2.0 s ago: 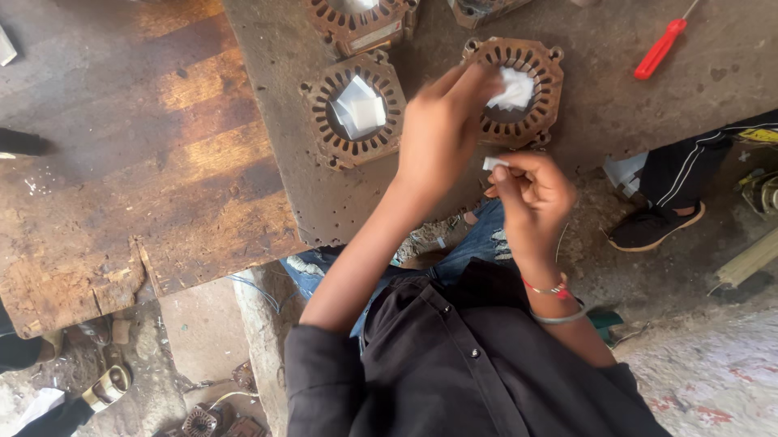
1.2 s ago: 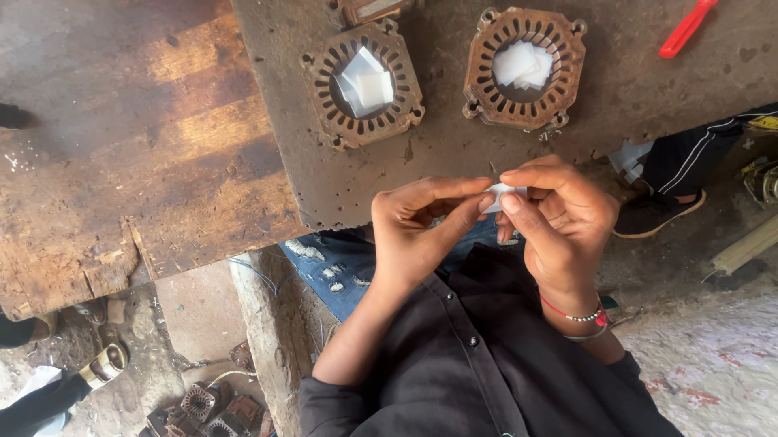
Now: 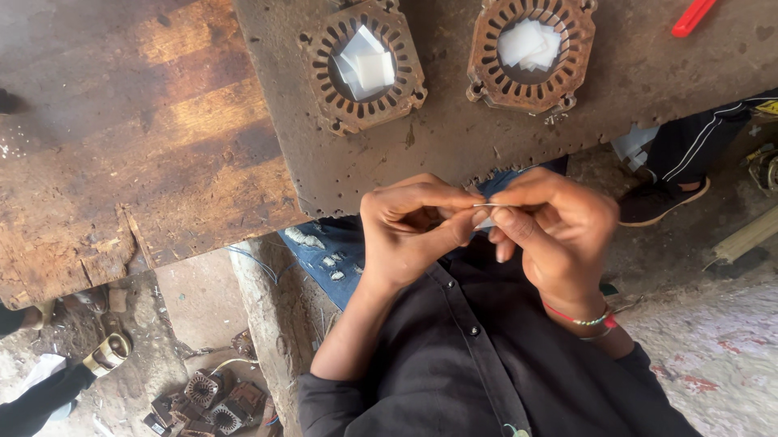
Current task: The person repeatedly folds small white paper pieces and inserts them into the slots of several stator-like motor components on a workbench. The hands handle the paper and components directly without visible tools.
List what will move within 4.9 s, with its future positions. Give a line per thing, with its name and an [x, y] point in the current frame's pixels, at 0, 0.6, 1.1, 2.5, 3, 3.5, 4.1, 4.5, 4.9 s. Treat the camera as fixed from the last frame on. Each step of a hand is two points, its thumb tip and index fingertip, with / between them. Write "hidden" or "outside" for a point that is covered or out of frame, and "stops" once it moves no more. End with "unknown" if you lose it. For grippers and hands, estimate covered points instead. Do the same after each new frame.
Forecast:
small folded white template strip: hidden hidden [531, 129] [523, 133] [537, 153] [524, 177] [525, 190] hidden hidden
small white paper piece: [485, 215] [480, 212] [403, 79] hidden hidden hidden hidden hidden hidden
small white paper piece: hidden hidden hidden hidden [523, 161] [509, 186] [507, 199] [507, 216] [506, 209]
left hand: [474, 218]/[474, 199] [470, 210]/[470, 195] [386, 92]/[389, 80] [497, 49]/[536, 11] [510, 174]/[513, 141] [499, 198]/[497, 174] [485, 207]/[491, 173] [490, 222]/[494, 201] [486, 215]/[489, 194]
right hand: [501, 209]/[498, 202] [492, 192]/[488, 191] [534, 127]/[539, 114] [530, 131]/[536, 122] [534, 161]/[546, 137] [521, 180]/[532, 164] [525, 190]/[525, 180] [518, 207]/[522, 202] [535, 201]/[508, 193]

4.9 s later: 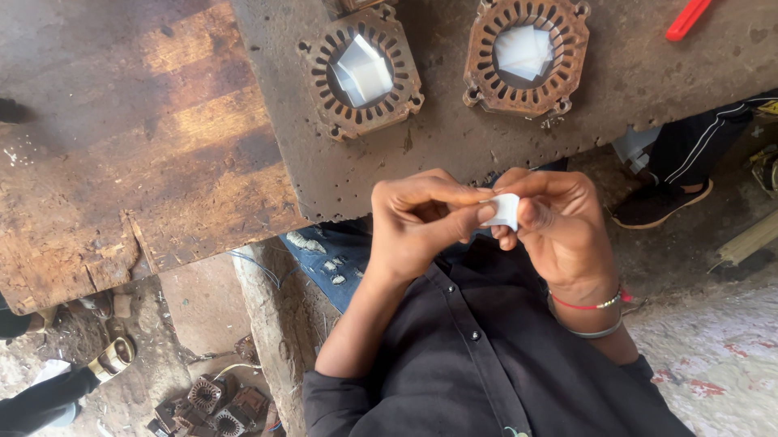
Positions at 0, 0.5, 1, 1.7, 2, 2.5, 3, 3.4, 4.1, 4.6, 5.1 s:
small folded white template strip: hidden hidden hidden hidden hidden [494, 146] [514, 144] [512, 149] [506, 155] [493, 174] [479, 197]
small white paper piece: [502, 210] [492, 203] [481, 208] [479, 208] [466, 176] [365, 81] hidden hidden hidden hidden hidden
small white paper piece: hidden hidden hidden hidden hidden hidden hidden hidden hidden [453, 192] [468, 206]
left hand: [482, 216]/[485, 196] [473, 211]/[473, 190] [464, 211]/[463, 191] [469, 218]/[468, 204] [451, 189]/[448, 171] [358, 92]/[347, 79] [518, 72]/[527, 51] [503, 77]/[526, 61] [494, 98]/[520, 72] [440, 198]/[439, 176] [453, 212]/[453, 189]
right hand: [529, 202]/[504, 195] [516, 192]/[493, 192] [512, 207]/[485, 202] [481, 197]/[480, 199] [471, 185]/[474, 170] [505, 149]/[506, 137] [525, 150]/[526, 133] [522, 153]/[526, 135] [514, 158]/[520, 143] [478, 199]/[478, 190] [480, 203]/[479, 188]

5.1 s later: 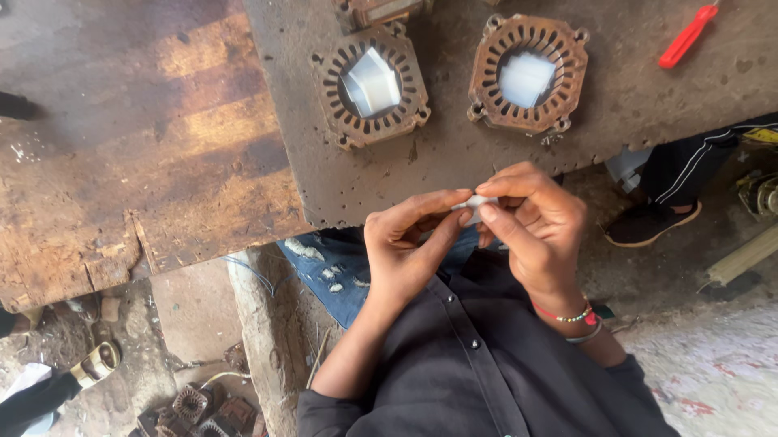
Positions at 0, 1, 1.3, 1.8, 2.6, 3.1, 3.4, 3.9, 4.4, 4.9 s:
small folded white template strip: [485, 200] [494, 201] hidden hidden hidden [511, 155] [528, 151] [530, 150] hidden hidden
small white paper piece: [474, 209] [484, 210] [488, 218] [490, 221] [474, 188] [375, 79] hidden hidden hidden hidden
small white paper piece: hidden hidden hidden hidden hidden hidden hidden [531, 79] [518, 167] [493, 193]
left hand: [460, 215]/[460, 193] [465, 213]/[468, 194] [467, 221]/[472, 194] [469, 227]/[470, 210] [458, 198]/[456, 181] [379, 83]/[367, 66] [509, 91]/[518, 68] [525, 64]/[533, 52] [505, 167]/[506, 153] [478, 207]/[478, 183]
right hand: [486, 207]/[486, 192] [495, 207]/[493, 190] [509, 211]/[505, 205] [515, 221]/[490, 212] [468, 194]/[472, 180] [523, 153]/[524, 143] [536, 150]/[542, 137] [540, 150]/[544, 141] [523, 175]/[528, 168] [502, 191]/[509, 163]

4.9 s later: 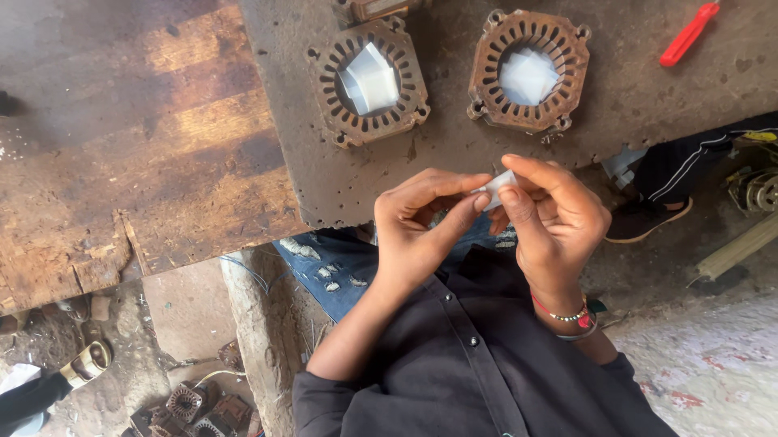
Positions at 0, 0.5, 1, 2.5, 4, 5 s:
small white paper piece: [496, 189] [493, 196] [493, 200] [488, 220] hidden hidden
left hand: [480, 204]/[480, 180] [475, 207]/[471, 186] [472, 210]/[473, 193] [471, 223]/[471, 206] [512, 84]/[523, 61] [488, 199]/[495, 172]
right hand: [505, 188]/[512, 159] [503, 188]/[505, 176] [505, 191]/[509, 182] [508, 213]/[494, 216] [531, 155]/[538, 143] [523, 193]/[527, 174]

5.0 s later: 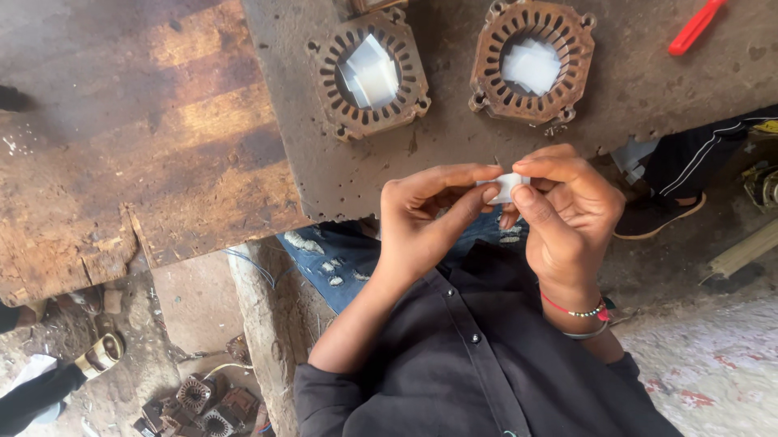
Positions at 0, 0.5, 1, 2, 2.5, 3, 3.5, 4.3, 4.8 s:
small folded white template strip: hidden hidden hidden [531, 154] [516, 150] [525, 148] [526, 147] hidden hidden
small white paper piece: [504, 188] [500, 197] [488, 218] [514, 163] [397, 101] hidden hidden hidden hidden
small white paper piece: hidden hidden hidden hidden hidden hidden [541, 60] [503, 172] [485, 199]
left hand: [485, 195]/[492, 168] [472, 203]/[482, 181] [470, 224]/[475, 206] [460, 175]/[467, 163] [375, 100]/[386, 93] [399, 77]/[418, 53] [534, 57]/[534, 45] [489, 174]/[499, 150] [471, 208]/[471, 178]
right hand: [519, 189]/[524, 169] [511, 199]/[516, 171] [499, 212]/[503, 207] [527, 163]/[536, 147] [514, 150]/[518, 136] [526, 150]/[531, 134] [527, 150]/[533, 134] [513, 172]/[527, 157] [498, 197]/[500, 178]

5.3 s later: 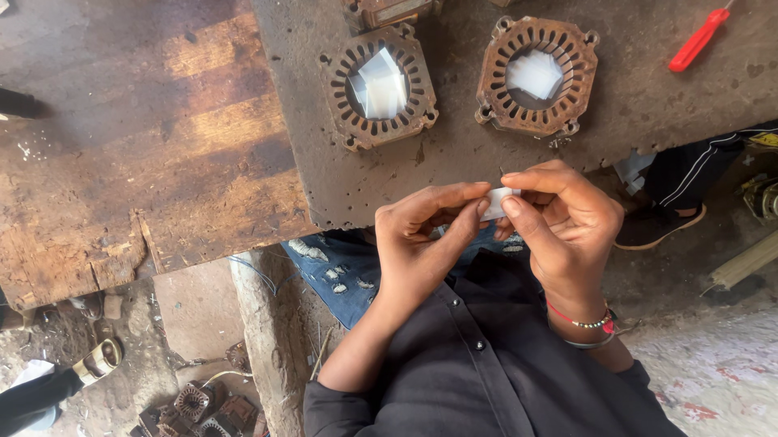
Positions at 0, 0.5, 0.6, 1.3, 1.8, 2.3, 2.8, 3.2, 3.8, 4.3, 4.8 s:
small folded white template strip: hidden hidden hidden hidden hidden [521, 156] [532, 146] [531, 143] [533, 142] [526, 143] [535, 138]
small white paper piece: [497, 203] [495, 205] [497, 206] [491, 215] [483, 207] [433, 134] [381, 75] stops
left hand: [479, 206]/[481, 185] [475, 208]/[477, 190] [472, 210]/[478, 194] [472, 220]/[475, 202] [466, 212]/[465, 200] [408, 150]/[415, 146] [448, 87]/[459, 71] [533, 73]/[543, 65] [525, 76]/[554, 31] [552, 71]/[542, 60] [542, 53]/[534, 38]
right hand: [508, 197]/[510, 180] [504, 199]/[510, 176] [507, 203]/[510, 176] [506, 210]/[502, 200] [498, 201]/[491, 201] [536, 150]/[535, 147] [542, 143]/[544, 140] [541, 140]/[545, 139] [542, 138]/[546, 134] [536, 139]/[543, 134] [545, 136]/[548, 131]

